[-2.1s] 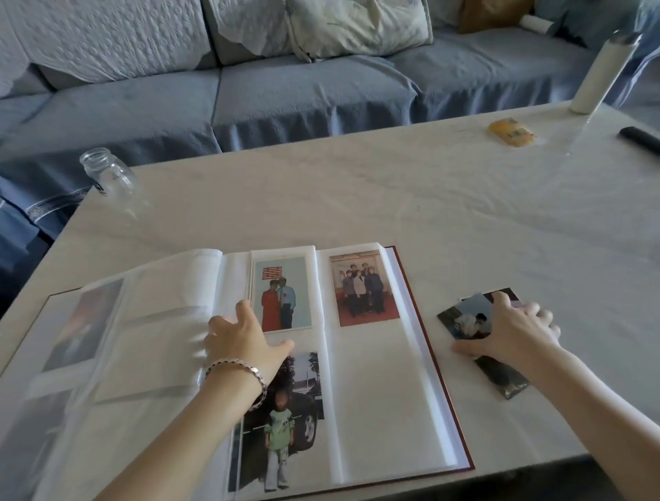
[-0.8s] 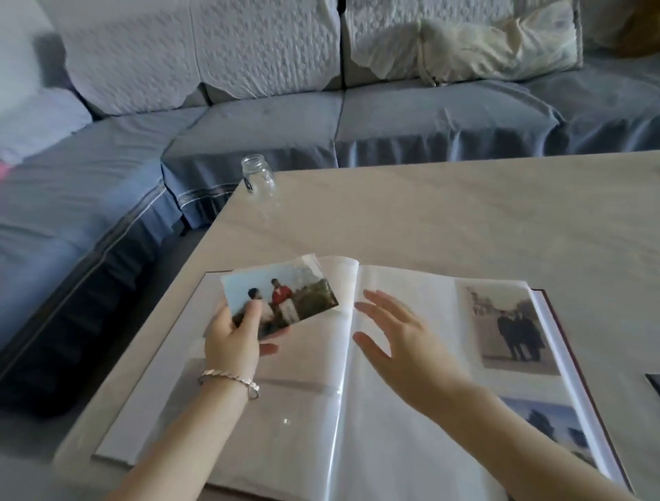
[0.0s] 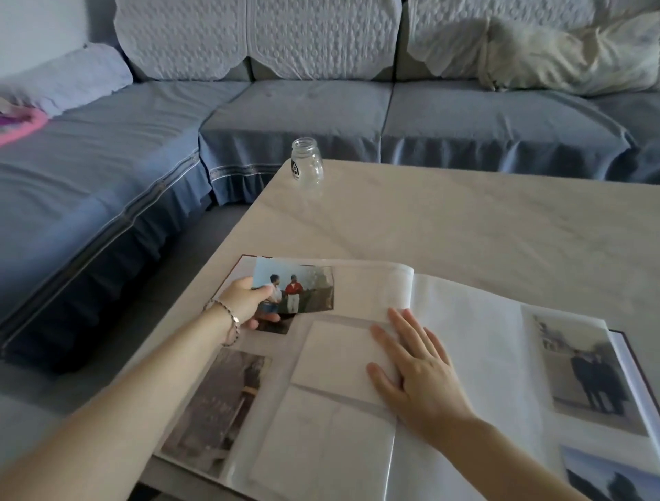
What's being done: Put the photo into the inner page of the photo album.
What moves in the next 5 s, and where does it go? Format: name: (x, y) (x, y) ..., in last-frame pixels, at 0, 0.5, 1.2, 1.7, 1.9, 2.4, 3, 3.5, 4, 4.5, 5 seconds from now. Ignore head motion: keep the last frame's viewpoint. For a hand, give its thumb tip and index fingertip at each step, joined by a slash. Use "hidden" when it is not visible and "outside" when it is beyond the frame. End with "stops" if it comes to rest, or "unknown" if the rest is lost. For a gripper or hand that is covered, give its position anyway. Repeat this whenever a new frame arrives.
outdoor photo of two people in white and red: (293, 288) (340, 290) (351, 287) (360, 286) (362, 285) (366, 286) (366, 292) stops
white-bordered photo of a room with a TV: hidden hidden hidden hidden hidden hidden hidden hidden outside outside (644, 429)
left hand: (270, 284)/(274, 288) (330, 274)/(311, 290) (322, 273)/(316, 275) (324, 268)/(319, 259) (329, 272)/(314, 256) (325, 264)/(317, 245) (328, 270)/(331, 255) (347, 297)/(341, 279) (556, 383)/(561, 391) (570, 405)/(604, 425) (529, 382)/(538, 384)
right hand: (371, 348)/(372, 332) (369, 357)/(370, 329) (374, 347)/(370, 324) (377, 348)/(379, 316) (378, 347)/(380, 317) (378, 350)/(382, 316) (386, 354)/(391, 319) (410, 367)/(398, 349) outside outside (617, 389)/(630, 389)

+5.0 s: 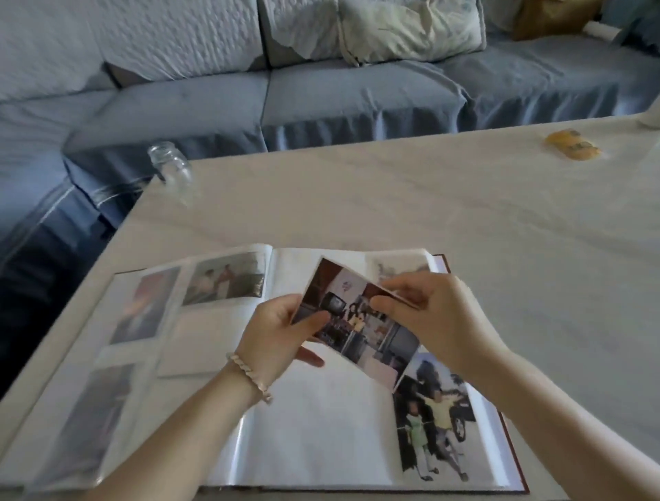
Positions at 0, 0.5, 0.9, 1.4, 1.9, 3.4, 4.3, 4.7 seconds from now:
white-bordered photo of a room with a TV: (358, 322) (102, 322) (87, 333) (127, 358) (179, 346) (195, 339) (188, 331) (197, 335)
left hand: (331, 314)/(334, 313) (87, 336)/(88, 335) (65, 350)/(64, 348) (103, 369)/(108, 366) (161, 336)/(138, 345) (163, 328)/(147, 322) (153, 310)/(132, 283) (148, 319)/(137, 300)
right hand: (371, 299)/(371, 296) (196, 370)/(204, 320) (204, 368)/(221, 347) (206, 369)/(220, 344) (207, 366)/(218, 343) (218, 373)/(240, 322) (211, 370)/(234, 319) (218, 372)/(230, 331)

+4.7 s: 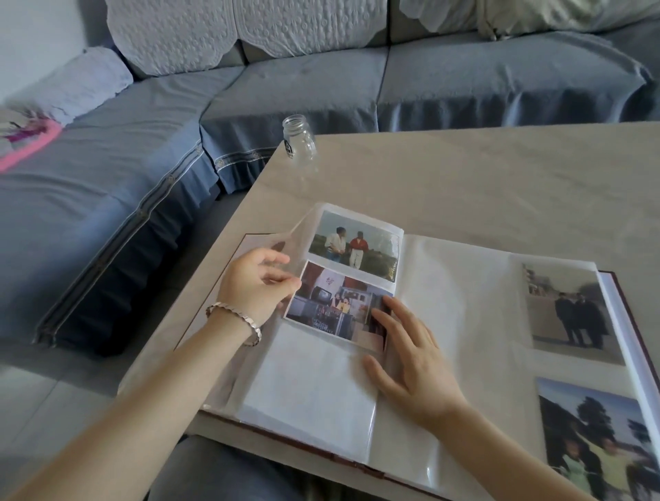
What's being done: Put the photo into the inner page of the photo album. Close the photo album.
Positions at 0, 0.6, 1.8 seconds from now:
red-covered photo album: (388, 348) (396, 342) (484, 364)
left hand: (297, 282)/(290, 263) (240, 310)/(190, 305) (644, 168)/(561, 81)
right hand: (361, 349)/(366, 310) (320, 356)/(323, 323) outside/(418, 173)

